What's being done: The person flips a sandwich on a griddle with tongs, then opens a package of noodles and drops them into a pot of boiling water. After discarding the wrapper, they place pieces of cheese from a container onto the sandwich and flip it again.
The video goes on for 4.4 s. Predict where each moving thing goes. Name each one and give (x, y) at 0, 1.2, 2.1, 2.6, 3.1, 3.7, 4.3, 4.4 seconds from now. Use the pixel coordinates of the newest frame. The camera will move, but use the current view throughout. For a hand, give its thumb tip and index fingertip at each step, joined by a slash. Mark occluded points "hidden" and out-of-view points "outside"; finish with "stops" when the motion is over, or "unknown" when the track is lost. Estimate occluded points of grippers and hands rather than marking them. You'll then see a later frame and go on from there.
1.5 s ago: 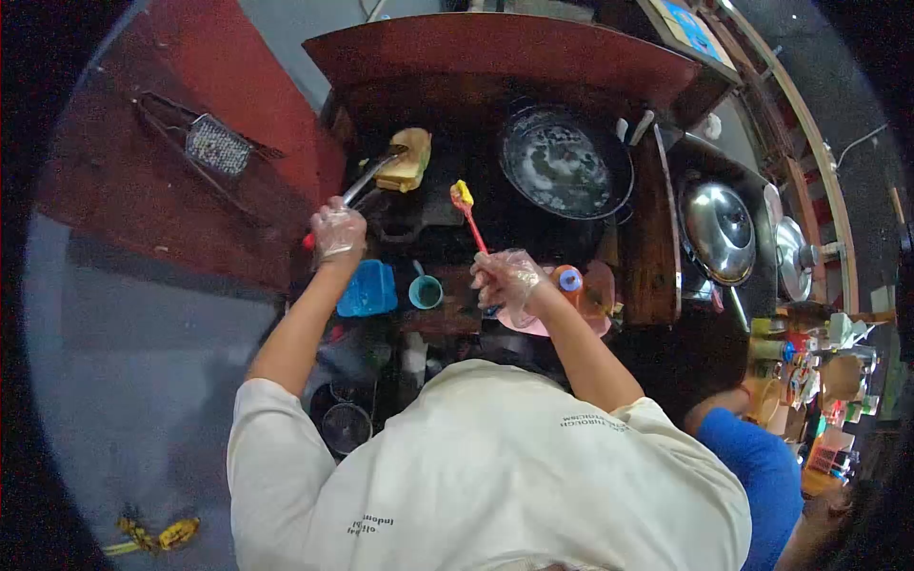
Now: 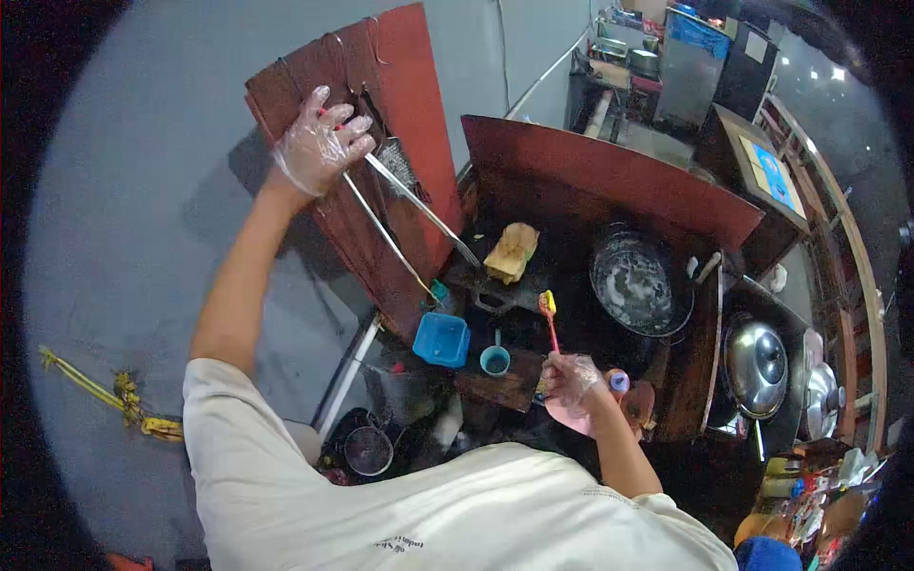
red-handled metal tongs: (383, 200) (331, 191) stops
small red spatula: (553, 330) (498, 230) (503, 249) (502, 257) (500, 252) (619, 395) hidden hidden
brownish margarine pouch: hidden (639, 393) (639, 393) (639, 393) (639, 393) (648, 405) (656, 410) (669, 411)
left hand: (349, 151)/(361, 145) (488, 239)/(489, 236) (497, 241)/(492, 246) (488, 261)/(485, 263) (485, 265)/(486, 260) (603, 406)/(606, 398) (636, 413)/(633, 412) (642, 408)/(643, 405)
right hand: (551, 356)/(550, 365) (500, 342)/(499, 366) (581, 425)/(568, 433) (583, 434)/(573, 446) (619, 448)/(609, 455) (648, 429)/(637, 432) (648, 432)/(647, 433) (654, 441)/(653, 437)

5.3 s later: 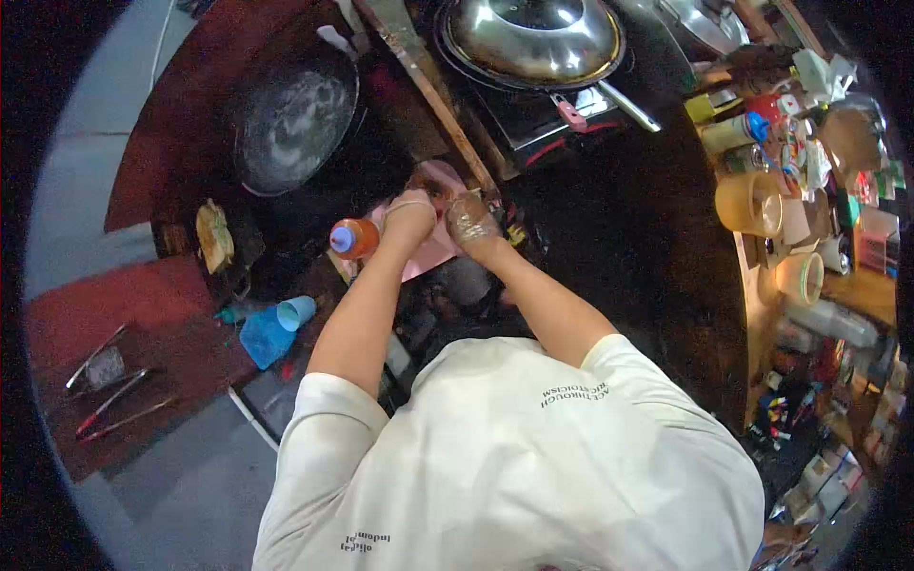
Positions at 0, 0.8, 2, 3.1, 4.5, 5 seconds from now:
small red spatula: hidden hidden hidden (210, 277) (214, 241) (249, 263)
brownish margarine pouch: (433, 191) (442, 188) (438, 180) (449, 177) stops
left hand: (423, 215)/(420, 206) (446, 206)/(445, 202) (430, 197)/(435, 198) (208, 291)/(210, 287) (207, 263)/(208, 262) (235, 302)/(232, 291)
right hand: (446, 204)/(436, 180) (471, 235)/(467, 212) (470, 225)/(472, 217) (472, 198)/(484, 220) (469, 203)/(469, 214) (464, 220)/(468, 224)

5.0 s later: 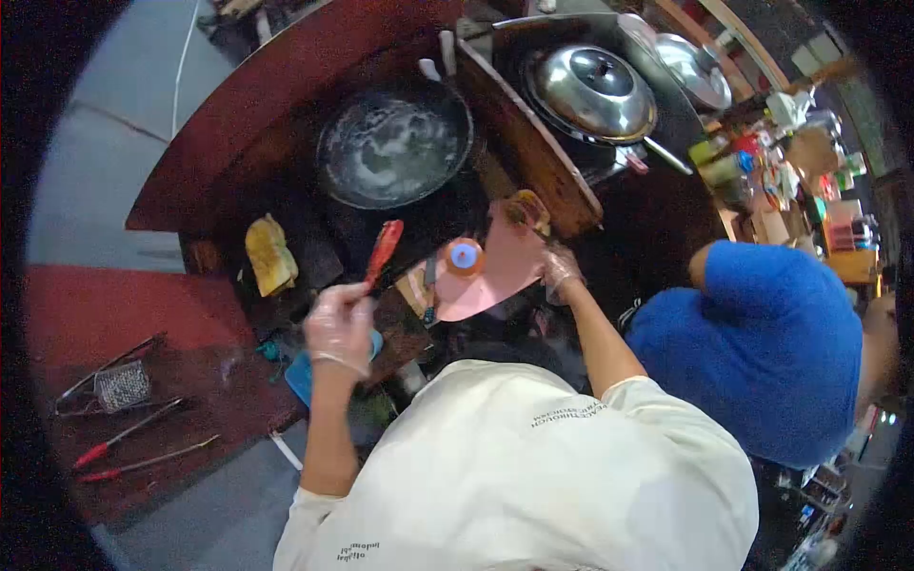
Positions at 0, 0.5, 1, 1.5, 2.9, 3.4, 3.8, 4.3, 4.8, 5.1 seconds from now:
small red spatula: (377, 266) (435, 250) (478, 240) (509, 233) stops
instant noodle packet: hidden hidden hidden (769, 176) (446, 63) (413, 75) (401, 61) (399, 62) (392, 50) (418, 62)
left hand: (367, 303)/(363, 292) (534, 231)/(527, 223) (544, 231)/(540, 228) (602, 294)/(595, 271) (412, 37)/(383, 30) (386, 65)/(379, 74) (357, 68)/(361, 55) (373, 76)/(369, 56) (364, 70)/(368, 59) (368, 79)/(375, 74)
right hand: (539, 251)/(539, 255) (639, 276)/(641, 284) (800, 123)/(790, 125) (781, 156)/(784, 162) (469, 28)/(417, 48) (424, 63)/(428, 59) (416, 46)/(414, 43) (408, 41)/(413, 46) (423, 27)/(414, 43) (466, 53)/(472, 54)

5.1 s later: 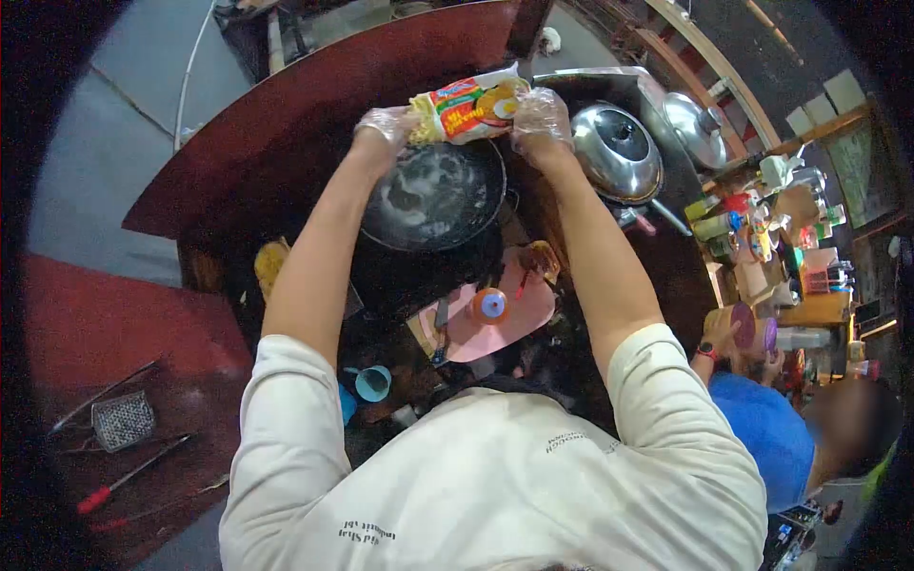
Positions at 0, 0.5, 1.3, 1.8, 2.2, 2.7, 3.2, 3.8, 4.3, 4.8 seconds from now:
instant noodle packet: (473, 108) (507, 109) (465, 150) (401, 140) (434, 137) (445, 123) (424, 132) (436, 208) (363, 183) (360, 155)
instant noodle packet: hidden hidden hidden (764, 238) (756, 231) (763, 244) (819, 225) (482, 125) (452, 134) (467, 126)
yellow noodle block: (426, 120) (406, 136) (430, 158) (444, 171) stops
yellow noodle block: hidden hidden hidden (772, 244) (766, 245) (771, 250) (707, 209) (474, 126) (491, 123) (414, 84)
left hand: (423, 117)/(426, 112) (392, 133)/(394, 136) (430, 134)/(430, 122) (375, 144)/(372, 148) (417, 142)/(401, 150) (436, 129)/(408, 139) (420, 103)/(397, 103) (462, 135)/(415, 133) (383, 94)/(358, 106) (390, 76)/(387, 94)
right hand: (519, 109)/(522, 110) (536, 111)/(541, 109) (613, 130)/(627, 104) (765, 248)/(769, 253) (764, 241)/(752, 240) (766, 252)/(762, 252) (808, 246)/(805, 242) (488, 175)/(503, 178) (520, 135)/(515, 136) (497, 128)/(489, 123)

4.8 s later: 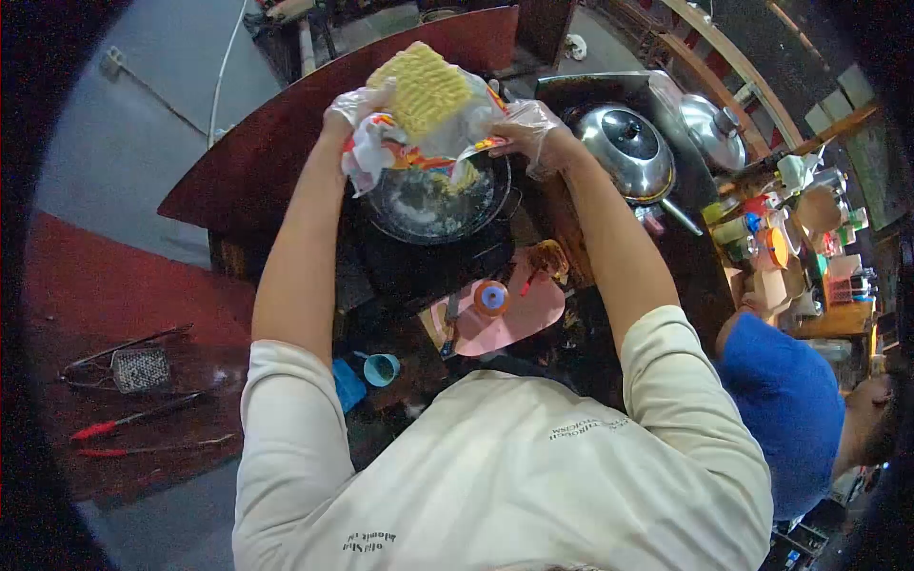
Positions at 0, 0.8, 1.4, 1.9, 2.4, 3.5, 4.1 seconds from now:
instant noodle packet: (367, 154) (309, 236) (330, 186) (490, 236) (627, 359) hidden hidden
instant noodle packet: (464, 126) (412, 141) (413, 88) (541, 198) (645, 375) hidden hidden
yellow noodle block: (420, 90) (425, 198) stops
left hand: (390, 83)/(392, 100) (352, 159)/(339, 146) (306, 121)/(290, 112) (560, 118)/(546, 106) (645, 387)/(647, 369) (579, 342)/(577, 341) (586, 347)/(602, 338)
right hand: (485, 125)/(481, 122) (450, 127)/(445, 120) (466, 71)/(462, 62) (572, 233)/(582, 190) (631, 370)/(628, 360) (601, 348)/(594, 354) (594, 352)/(588, 352)

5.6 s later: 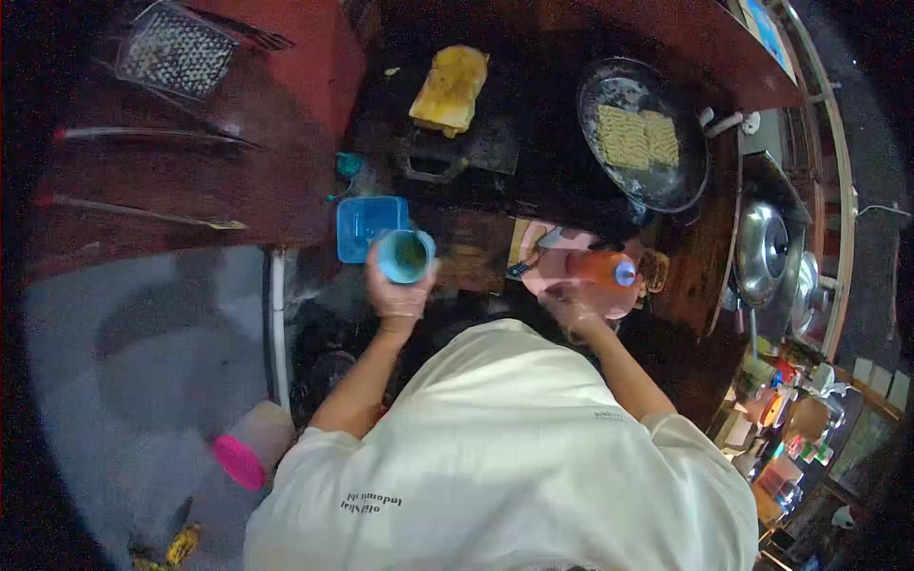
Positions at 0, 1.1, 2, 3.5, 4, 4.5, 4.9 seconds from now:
red-handled metal tongs: (136, 174) (136, 174) (136, 174) (136, 174) (136, 174) (136, 174) (113, 167)
small teal cup: (406, 257) (546, 280) (595, 270) (609, 274) stops
orange squeeze bottle: (600, 268) (602, 293) (640, 294) (649, 295) stops
blue plastic container: (370, 228) (370, 228) (370, 228) (377, 238) (565, 268) stops
left hand: (435, 264)/(386, 236) (557, 301)/(556, 260) (602, 288)/(589, 262) (353, 252)/(362, 237) (563, 253)/(552, 242) (422, 247)/(401, 224) (65, 257)/(70, 228)
right hand: (543, 297)/(548, 292) (584, 304)/(611, 278) (619, 300)/(638, 287) (529, 308)/(530, 298) (568, 297)/(554, 294) (580, 296)/(567, 294) (594, 277)/(568, 275)

